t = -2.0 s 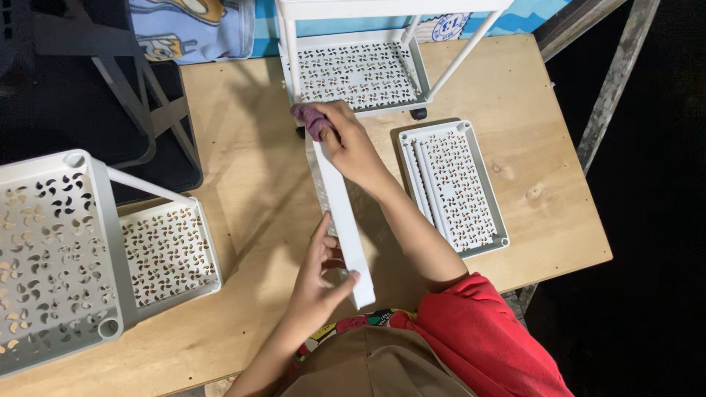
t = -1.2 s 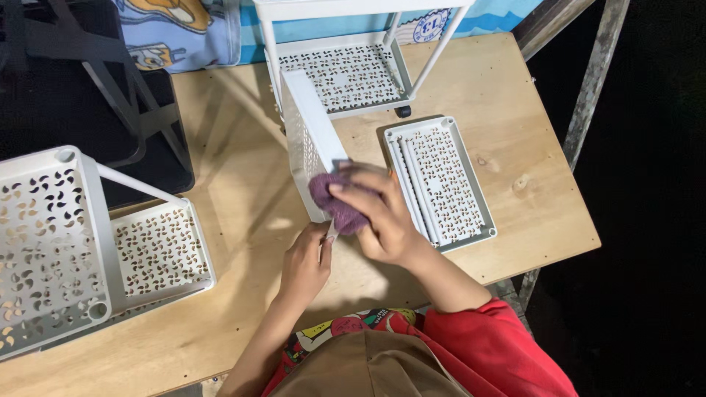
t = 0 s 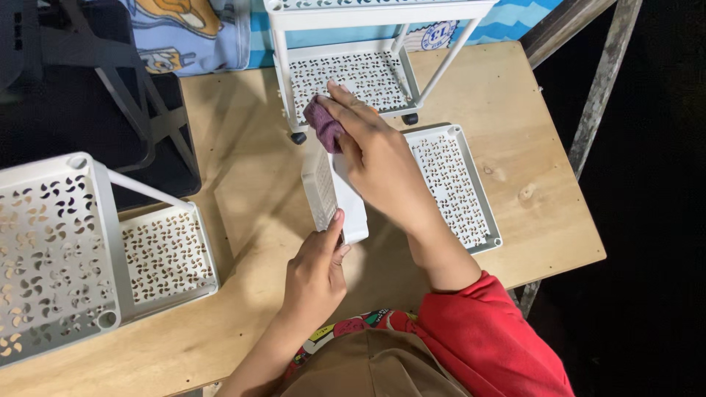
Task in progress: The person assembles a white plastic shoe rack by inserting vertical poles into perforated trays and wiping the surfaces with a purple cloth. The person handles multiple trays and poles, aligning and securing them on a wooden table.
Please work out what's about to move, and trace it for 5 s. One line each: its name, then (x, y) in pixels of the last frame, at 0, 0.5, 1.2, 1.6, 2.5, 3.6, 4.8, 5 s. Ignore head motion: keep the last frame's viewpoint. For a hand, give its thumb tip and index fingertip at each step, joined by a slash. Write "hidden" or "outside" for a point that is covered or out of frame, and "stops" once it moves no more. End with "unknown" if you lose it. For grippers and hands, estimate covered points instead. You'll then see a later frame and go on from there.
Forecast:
white perforated plastic tray: (334, 190) (326, 167) (341, 194) (337, 204) (331, 179) (342, 185) (346, 191) (340, 190)
purple cloth: (323, 122) (338, 189) (332, 113) (372, 179) (348, 242) (328, 133) (326, 109) (339, 114)
left hand: (340, 249)/(337, 211) (340, 248)/(337, 216) (362, 255)/(351, 203) (379, 288)/(368, 256) (356, 275)/(352, 252) (371, 276)/(353, 237) (364, 240)/(354, 217) (349, 241)/(351, 235)
right hand: (345, 140)/(322, 97) (360, 205)/(335, 160) (348, 123)/(335, 99) (386, 189)/(369, 149) (360, 261)/(345, 221) (343, 146)/(335, 114) (341, 121)/(333, 88) (351, 127)/(343, 100)

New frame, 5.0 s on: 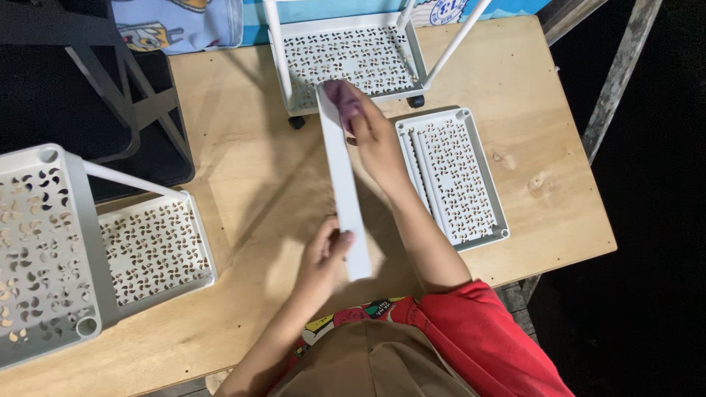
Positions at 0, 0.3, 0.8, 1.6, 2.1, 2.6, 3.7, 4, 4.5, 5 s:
white perforated plastic tray: (343, 183) (331, 189) (337, 196) stops
purple cloth: (343, 103) (372, 144) (370, 170) (359, 183) (325, 157) (306, 169) (329, 167) (330, 147) (345, 141) (356, 196)
left hand: (352, 237)/(354, 231) (305, 248)/(309, 245) (300, 246)/(311, 245) (310, 247)/(296, 216) (318, 239)/(290, 204) (314, 227)/(290, 201) (312, 228)/(302, 199) stops
right hand: (355, 116)/(348, 87) (383, 152)/(375, 131) (380, 178)/(372, 163) (360, 205)/(358, 178) (340, 168)/(320, 148) (325, 192)/(298, 167) (343, 177)/(320, 163) (339, 166)/(322, 142) (362, 160)/(343, 132) (376, 216)/(351, 192)

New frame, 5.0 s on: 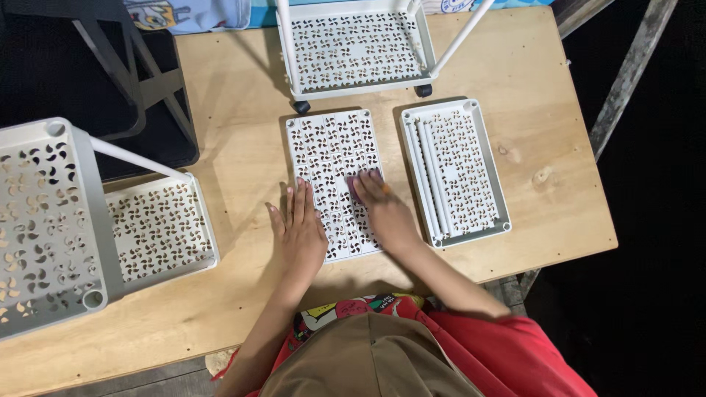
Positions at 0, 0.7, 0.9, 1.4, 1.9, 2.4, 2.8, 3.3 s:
purple cloth: (363, 184) (345, 157) (351, 197) (327, 144) (339, 201) (306, 145) (321, 213) (320, 212)
left hand: (315, 214)/(307, 184) (317, 215)/(308, 186) (316, 214)/(307, 185) (344, 264)/(297, 204) (344, 264)/(299, 208) (343, 262)/(289, 212) (341, 263)/(292, 212) (343, 269)/(291, 210)
right hand: (383, 205)/(358, 180) (356, 184)/(329, 153) (361, 222)/(334, 194) (335, 165)/(315, 135) (353, 222)/(325, 198) (316, 169)/(292, 141) (334, 244)/(311, 216) (330, 243)/(310, 214)

